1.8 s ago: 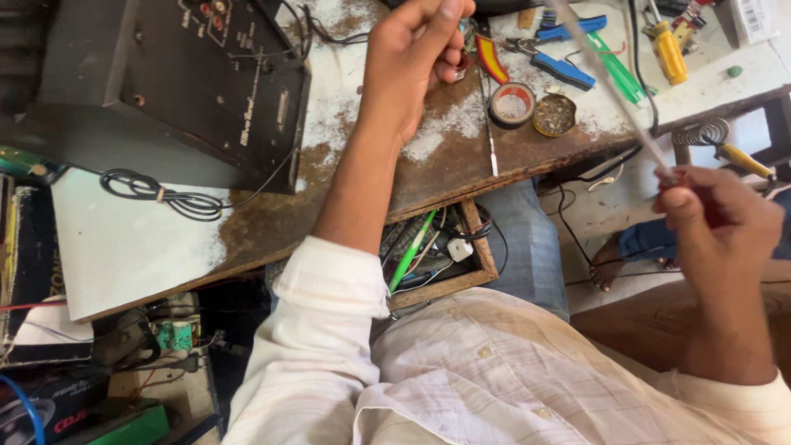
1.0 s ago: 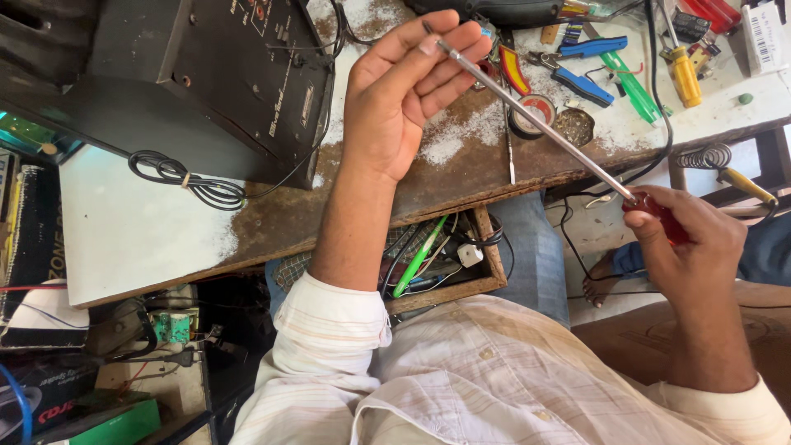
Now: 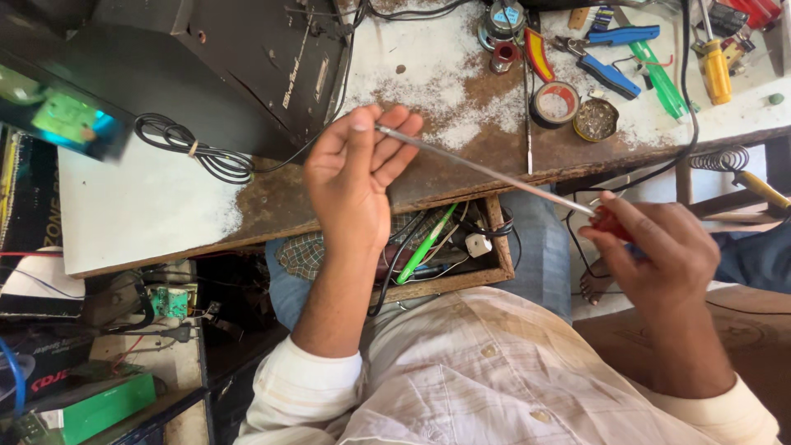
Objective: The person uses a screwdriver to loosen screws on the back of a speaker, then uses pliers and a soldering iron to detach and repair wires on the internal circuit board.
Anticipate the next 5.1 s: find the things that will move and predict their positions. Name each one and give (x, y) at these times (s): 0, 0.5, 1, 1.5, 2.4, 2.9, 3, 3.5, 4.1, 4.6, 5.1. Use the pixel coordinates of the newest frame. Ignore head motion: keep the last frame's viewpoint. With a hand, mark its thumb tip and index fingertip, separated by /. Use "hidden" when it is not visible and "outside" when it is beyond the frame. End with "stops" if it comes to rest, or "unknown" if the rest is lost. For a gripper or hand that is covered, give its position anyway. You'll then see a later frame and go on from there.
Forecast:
long red-handled screwdriver: (529, 188) (590, 124) (577, 31) (585, 6) (570, 20) (557, 26) (544, 31) (526, 41) (526, 48) (534, 38) (538, 42)
small black screw: (376, 125) (443, 27) hidden hidden hidden hidden hidden outside outside outside outside
left hand: (359, 116)/(379, 110) (423, 24)/(449, 6) outside outside outside (502, 3)/outside (501, 20)/outside (492, 10)/outside (492, 7)/outside (486, 4)/outside (486, 4)/outside
right hand: (586, 228)/(606, 195) (638, 177)/(665, 149) (633, 90)/(658, 42) (643, 62)/(668, 12) (715, 82)/(667, 95) (765, 86)/(715, 123) (759, 78)/(716, 107) (691, 92)/(648, 126) (734, 89)/(650, 120) (723, 88)/(669, 108) (695, 101)/(678, 102)

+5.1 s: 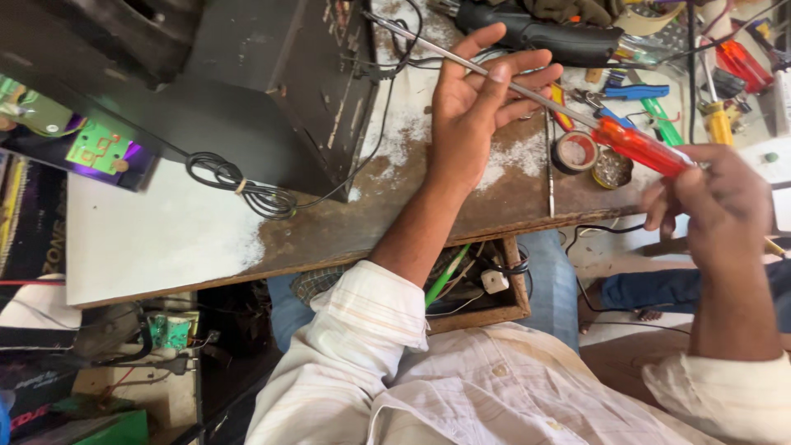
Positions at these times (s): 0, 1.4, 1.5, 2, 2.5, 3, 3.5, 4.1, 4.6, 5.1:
long red-handled screwdriver: (544, 101) (542, 105) (542, 102) (557, 101) outside outside (734, 265) (590, 213) (587, 218) (578, 187)
small black screw: hidden hidden hidden hidden hidden hidden hidden (474, 107) (469, 121) (433, 81)
left hand: (500, 69)/(499, 37) (489, 67)/(489, 29) (489, 69)/(489, 32) (495, 71)/(498, 35) (552, 100)/(568, 86) (557, 55)/(554, 56) (535, 84)/(538, 56) (477, 97)/(484, 93) (460, 108)/(462, 106) (375, 86)/(387, 61)
right hand: (686, 164)/(667, 160) (720, 163)/(664, 192) (716, 162)/(664, 189) (677, 162)/(670, 145) (786, 249)/(747, 223) (763, 262)/(747, 276) (671, 263)/(676, 274) (605, 273)/(629, 264) (623, 276)/(638, 258) (671, 265)/(694, 245)

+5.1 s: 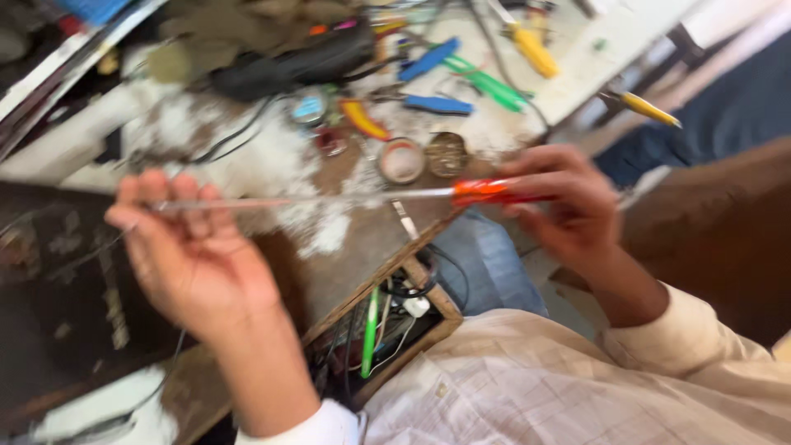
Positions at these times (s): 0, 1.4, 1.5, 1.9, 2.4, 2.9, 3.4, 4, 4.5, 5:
long red-handled screwdriver: (377, 197) (293, 51) (289, 49) (288, 51) (295, 8) (303, 2) outside (295, 28) (273, 41) (282, 40)
left hand: (121, 228)/(134, 188) (83, 122)/(91, 75) (80, 123)/(87, 78) (135, 117)/(117, 66) (161, 61)/(158, 35) (192, 70)/(192, 21) (175, 69)/(165, 29) (178, 67)/(180, 33) (179, 67)/(182, 36) (162, 64)/(178, 39)
right hand: (510, 210)/(513, 186) (472, 36)/outside (474, 44)/outside (457, 26)/outside (463, 16)/outside (466, 13)/outside (475, 18)/outside (492, 11)/(466, 32) outside/(466, 50) outside/(502, 59)

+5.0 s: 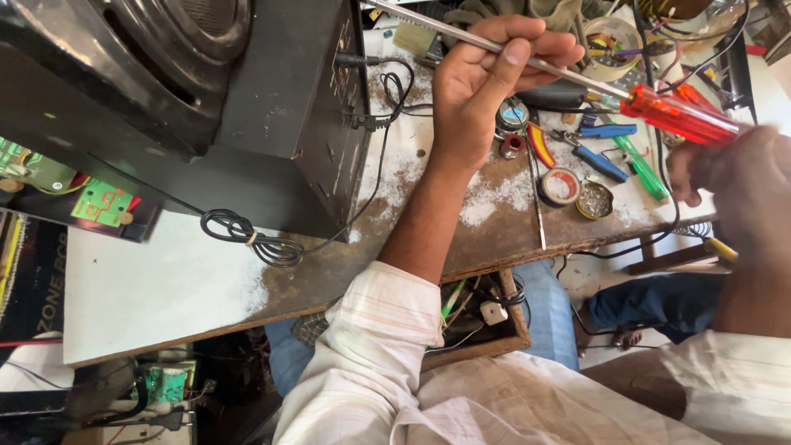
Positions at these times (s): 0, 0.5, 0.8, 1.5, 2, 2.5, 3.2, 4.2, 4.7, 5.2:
long red-handled screwdriver: (564, 74) (575, 80) (590, 83) (591, 66) (671, 83) (678, 85) (645, 84) (633, 205) (547, 221) (550, 213)
small black screw: hidden hidden hidden hidden hidden hidden hidden (443, 127) (302, 142) (276, 143)
left hand: (518, 49)/(536, 38) (515, 52)/(538, 41) (518, 50)/(548, 43) (511, 42)/(539, 37) (493, 41)/(509, 47) (514, 112)/(515, 103) (538, 82)/(541, 75) (436, 133)/(461, 126) (344, 184)/(348, 142) (340, 186)/(321, 139)
right hand: (766, 125)/(700, 170) (783, 135)/(707, 175) outside/(714, 175) outside/(731, 175) outside/(741, 160) outside/(738, 139) outside (747, 271)/(740, 251) (653, 261)/(681, 271) (682, 253)/(697, 256)

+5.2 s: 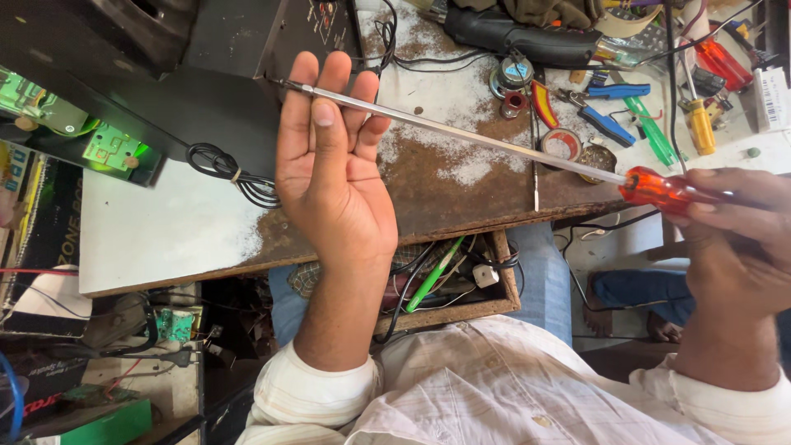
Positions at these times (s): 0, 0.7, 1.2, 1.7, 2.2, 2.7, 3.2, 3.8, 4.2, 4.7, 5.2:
long red-handled screwdriver: (538, 156) (573, 155) (576, 163) (569, 156) (560, 156) (561, 148) (537, 177) (534, 151) (547, 147) (547, 143) (539, 152)
small black screw: (276, 82) (288, 71) (291, 70) (288, 63) (300, 65) (295, 67) (303, 56) (295, 63) (301, 61) (299, 63) (289, 74)
left hand: (324, 112)/(311, 67) (474, 127)/(474, 109) (499, 119)/(493, 124) (494, 132)/(508, 110) (489, 125)/(512, 120) (462, 109)/(502, 101) (451, 114)/(490, 123) (429, 111)/(465, 109) (441, 108)/(475, 105) (429, 106)/(463, 107) (426, 116)/(459, 118)
right hand: (680, 211)/(695, 215) (748, 257)/(702, 228) (718, 254)/(693, 249) (718, 252)/(699, 244) (736, 244)/(712, 252) (769, 229)/(727, 256) outside/(709, 228) (721, 218)/(672, 163) (704, 219)/(682, 158) (694, 223)/(683, 156) (654, 224)/(640, 154)

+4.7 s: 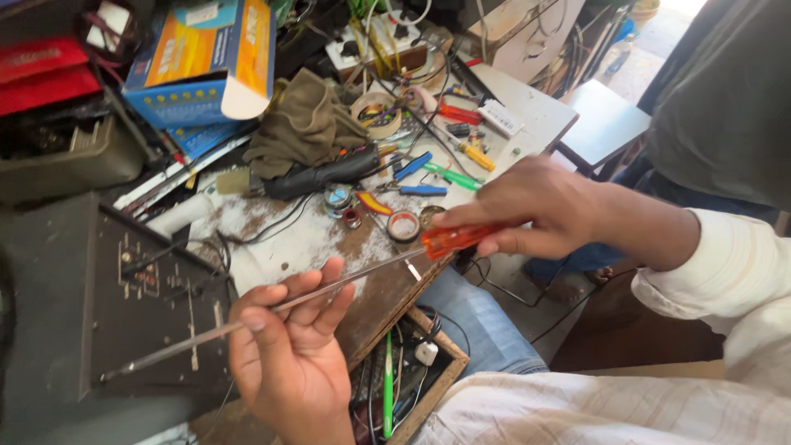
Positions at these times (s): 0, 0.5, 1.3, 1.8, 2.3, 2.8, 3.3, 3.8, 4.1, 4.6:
long red-handled screwdriver: (352, 277) (356, 282) (542, 217) (532, 220) (493, 221) (428, 244) (424, 260) (339, 204) (325, 198) (317, 186)
small black screw: (105, 377) (108, 381) (88, 390) (88, 390) (88, 390) (88, 390) (88, 390) hidden hidden hidden
small black screw: hidden hidden hidden hidden hidden (300, 201) (282, 224) (115, 241) (90, 249) hidden
left hand: (248, 313)/(279, 290) (253, 319)/(284, 296) (328, 213)/(326, 202) (330, 195)/(321, 188) (304, 175)/(296, 186) (276, 196)/(282, 181) (252, 227)/(252, 209) (146, 250)/(132, 215) (158, 236)/(131, 209) (272, 207)/(269, 185)
right hand: (484, 259)/(442, 225) (469, 270)/(421, 236) (533, 302)/(546, 315) (526, 289)/(550, 304) (512, 291)/(527, 297) (499, 278)/(504, 257) (492, 278)/(497, 254) (428, 201)/(426, 173) (408, 200)/(410, 169) (412, 117)/(400, 134)

